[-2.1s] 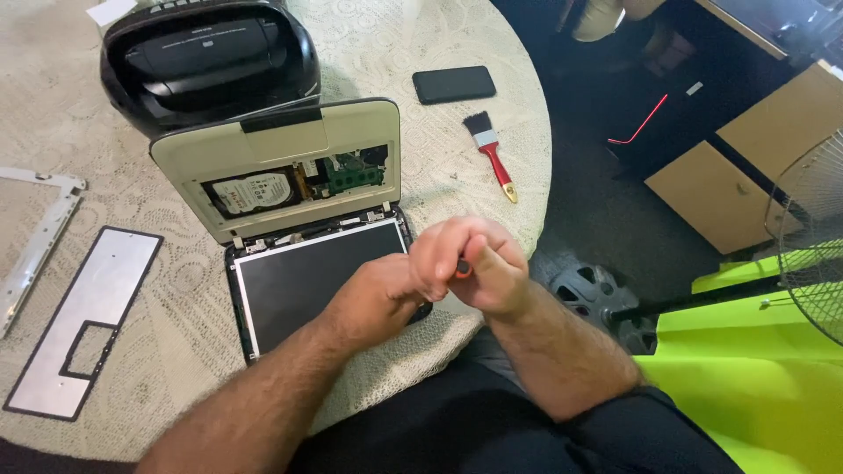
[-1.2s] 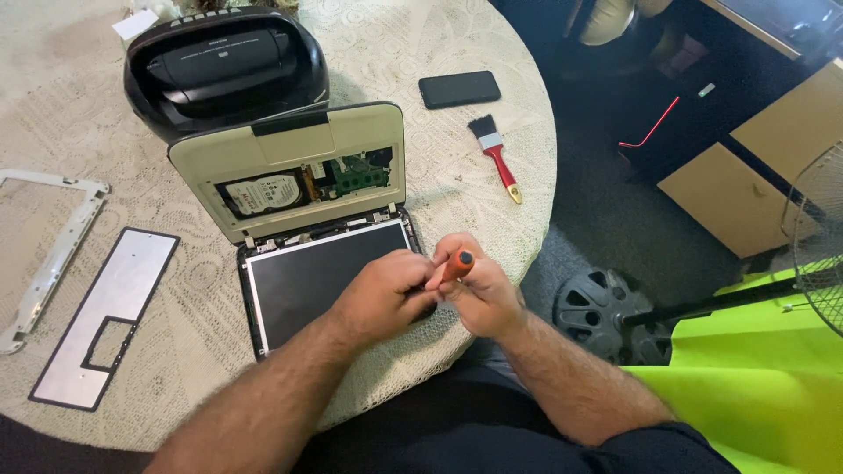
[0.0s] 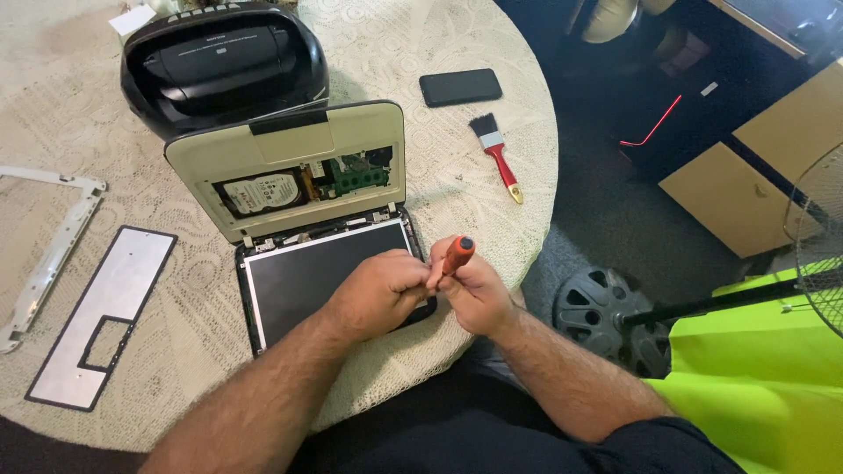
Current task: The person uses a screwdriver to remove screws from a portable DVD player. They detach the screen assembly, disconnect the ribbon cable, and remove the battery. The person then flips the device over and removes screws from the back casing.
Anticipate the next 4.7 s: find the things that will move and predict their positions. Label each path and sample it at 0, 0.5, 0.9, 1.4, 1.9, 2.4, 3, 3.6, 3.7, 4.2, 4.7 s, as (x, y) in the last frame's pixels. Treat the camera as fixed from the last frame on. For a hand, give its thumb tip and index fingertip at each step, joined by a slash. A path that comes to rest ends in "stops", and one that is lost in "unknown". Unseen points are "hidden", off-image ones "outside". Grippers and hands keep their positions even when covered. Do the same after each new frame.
orange-handled screwdriver: (450, 266) (454, 261) (450, 273) (465, 279) (459, 277) (478, 272) (469, 266) (476, 270) (475, 275) (482, 281) (477, 282)
left hand: (439, 290)/(424, 296) (438, 290)/(426, 290) (439, 296)/(427, 297) (438, 297)/(426, 297) (443, 296)/(426, 301) (445, 293)/(432, 298) (443, 291)/(445, 291) (430, 305)/(426, 287) (420, 306)/(421, 286) (425, 309)/(422, 296) (424, 311)/(425, 298)
right hand: (442, 278)/(429, 283) (423, 287)/(429, 273) (426, 289)/(433, 280) (429, 296)/(440, 283) (433, 290)/(437, 285) (450, 289)/(463, 274) (452, 280)/(448, 273) (441, 287)/(445, 267) (440, 291)/(447, 263) (449, 290)/(456, 268) (444, 293)/(450, 272)

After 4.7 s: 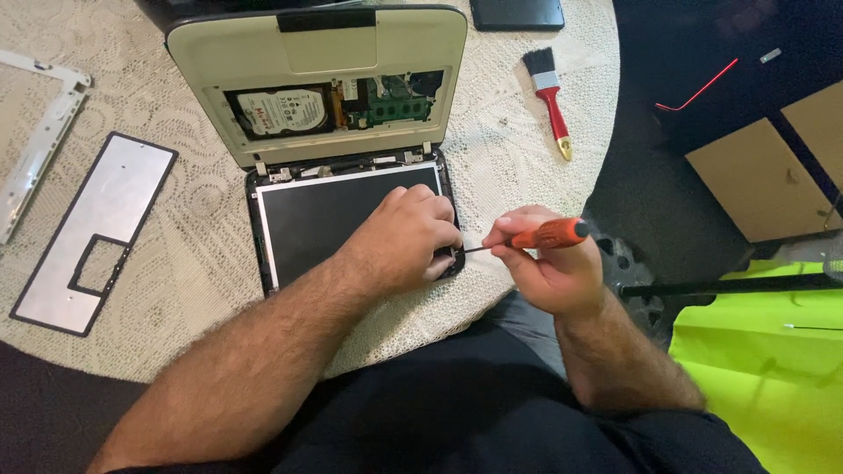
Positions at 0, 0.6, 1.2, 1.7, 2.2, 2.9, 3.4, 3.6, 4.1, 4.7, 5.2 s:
orange-handled screwdriver: (524, 240) (518, 243) (535, 243) (509, 282) (489, 274) (494, 252) (516, 95) (499, 92) (488, 91) (561, 91) (470, 171)
left hand: (450, 262)/(452, 248) (449, 262)/(450, 248) (458, 261)/(456, 250) (479, 266)/(476, 263) (475, 244)/(475, 241) (470, 239)/(475, 221) (458, 237)/(460, 214) (458, 239)/(457, 217) (456, 244)/(459, 218) (459, 247)/(460, 224) (258, 178)/(260, 167)
right hand: (484, 247)/(495, 225) (494, 249)/(492, 199) (508, 253)/(515, 207) (477, 316)/(482, 265) (471, 239)/(473, 243) (487, 218)/(484, 225) (528, 95)/(523, 93) (513, 92)/(512, 102) (506, 90)/(504, 100) (554, 96)/(567, 110) (416, 200)/(407, 139)

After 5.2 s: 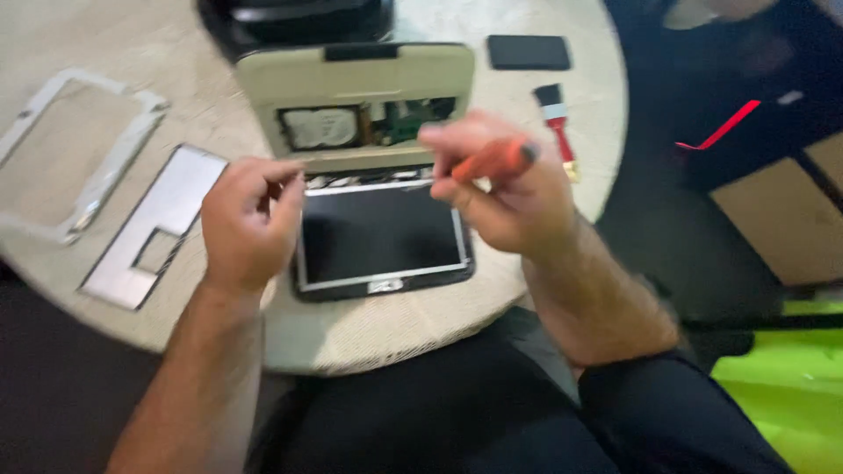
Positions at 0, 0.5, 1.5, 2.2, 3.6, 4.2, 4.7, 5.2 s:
orange-handled screwdriver: (470, 167) (283, 127) (258, 157) (272, 143) (260, 152) (268, 142) stops
left hand: (299, 179)/(301, 169) (274, 210)/(275, 178) (283, 191)/(291, 182) (282, 195)/(295, 184) (288, 187)/(286, 188) (285, 188)/(290, 186) (285, 190)/(293, 192) (294, 192)/(288, 191)
right hand: (425, 190)/(420, 140) (269, 151)/(250, 96) (250, 169)/(262, 173) (258, 170)/(278, 169) (261, 181)/(279, 176) (267, 184)/(264, 170) (263, 157)/(282, 175) (277, 169)/(275, 165)

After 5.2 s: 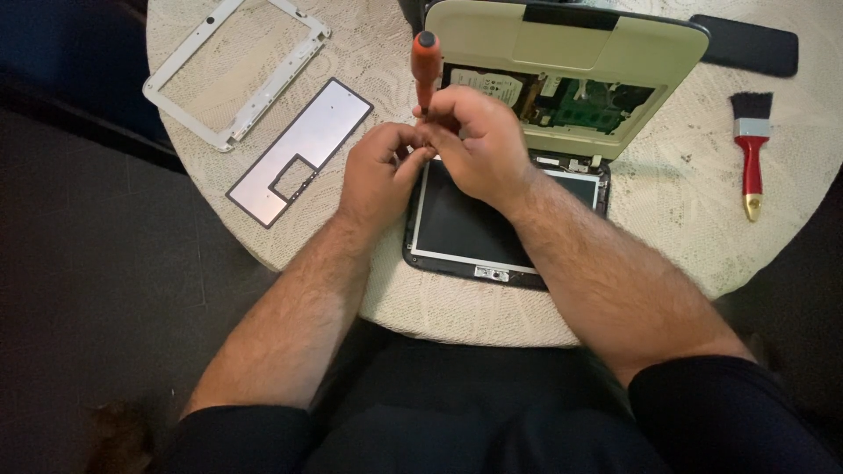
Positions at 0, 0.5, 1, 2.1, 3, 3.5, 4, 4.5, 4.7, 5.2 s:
orange-handled screwdriver: (424, 95) (424, 111) (426, 99) (435, 84) (394, 198) (704, 157) (717, 95) (701, 105) (735, 107) (585, 284)
left hand: (428, 152)/(422, 150) (425, 153)/(422, 150) (424, 153)/(426, 146) (420, 157)/(420, 156) (416, 170)/(411, 174) (436, 175)/(433, 180) (434, 173)/(434, 181) (433, 176)/(433, 183) (437, 184)/(436, 184) (464, 265)/(478, 180)
right hand: (424, 126)/(425, 122) (409, 138)/(418, 136) (425, 130)/(412, 112) (448, 109)/(436, 111) (419, 174)/(423, 167) (664, 140)/(668, 152) (719, 135)/(715, 122) (712, 135)/(708, 127) (744, 123)/(745, 119) (594, 280)/(596, 267)

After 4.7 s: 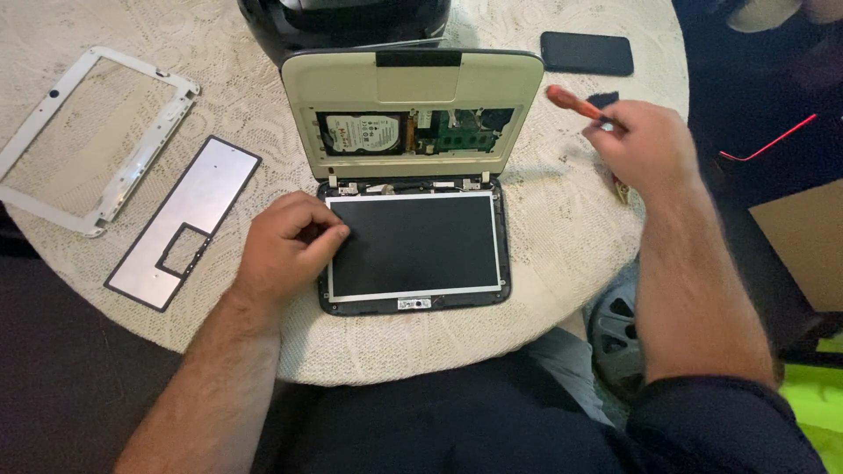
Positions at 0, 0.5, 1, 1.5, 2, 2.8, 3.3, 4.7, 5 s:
orange-handled screwdriver: (589, 111) (514, 290) (505, 289) (562, 286) (655, 281) (563, 390) (567, 394) (549, 284) (549, 284)
LCD screen panel: (412, 245) (412, 245) (412, 245) (412, 245) (412, 245) (412, 245) (412, 245) (423, 222) (428, 222)
left hand: (342, 226)/(341, 225) (386, 299)/(382, 215) (385, 292)/(387, 215) (389, 296)/(387, 216) (394, 295)/(389, 218) (395, 298)/(393, 215) (394, 294)/(390, 226) (395, 268)/(385, 240) (390, 261)/(381, 230)
right hand: (598, 123)/(599, 119) (510, 283)/(510, 270) (508, 282)/(510, 260) (572, 283)/(554, 281) (605, 265)/(573, 276) (504, 343)/(487, 328) (506, 341)/(490, 331) (507, 259)/(488, 233) (499, 250)/(491, 227)

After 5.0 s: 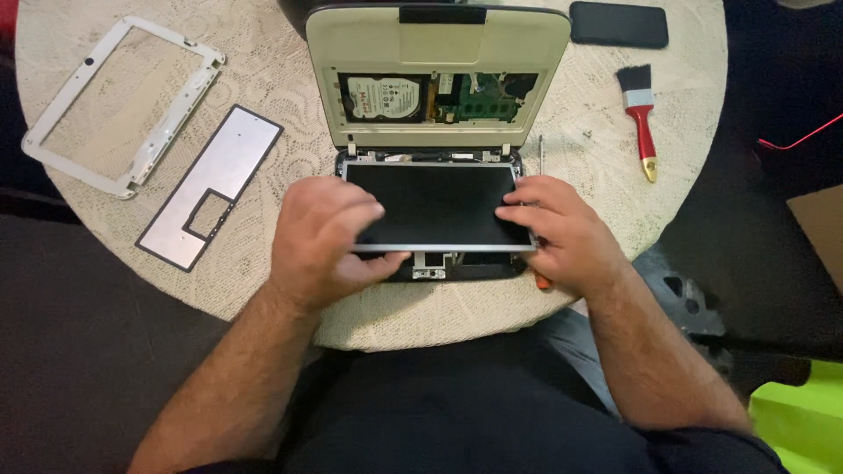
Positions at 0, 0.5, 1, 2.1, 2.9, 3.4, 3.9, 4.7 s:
LCD screen panel: (433, 205) (432, 204) (434, 187) (475, 140) (480, 147) (508, 139) (466, 233) (477, 217)
display ribbon cable: hidden (466, 249) (466, 249) (452, 217) (457, 217) (445, 216) hidden hidden
left hand: (395, 244)/(385, 212) (254, 184)/(285, 131) (238, 213)/(297, 137) (415, 168)/(418, 174) (420, 177)/(418, 180) (393, 175)/(404, 170) (345, 166)/(386, 170) (374, 162)/(392, 164)
right hand: (506, 236)/(498, 213) (513, 221)/(499, 205) (520, 205)/(506, 194) (562, 198)/(536, 202) (567, 212)/(540, 202) (602, 221)/(577, 205) (557, 277)/(556, 253) (553, 295)/(579, 191)

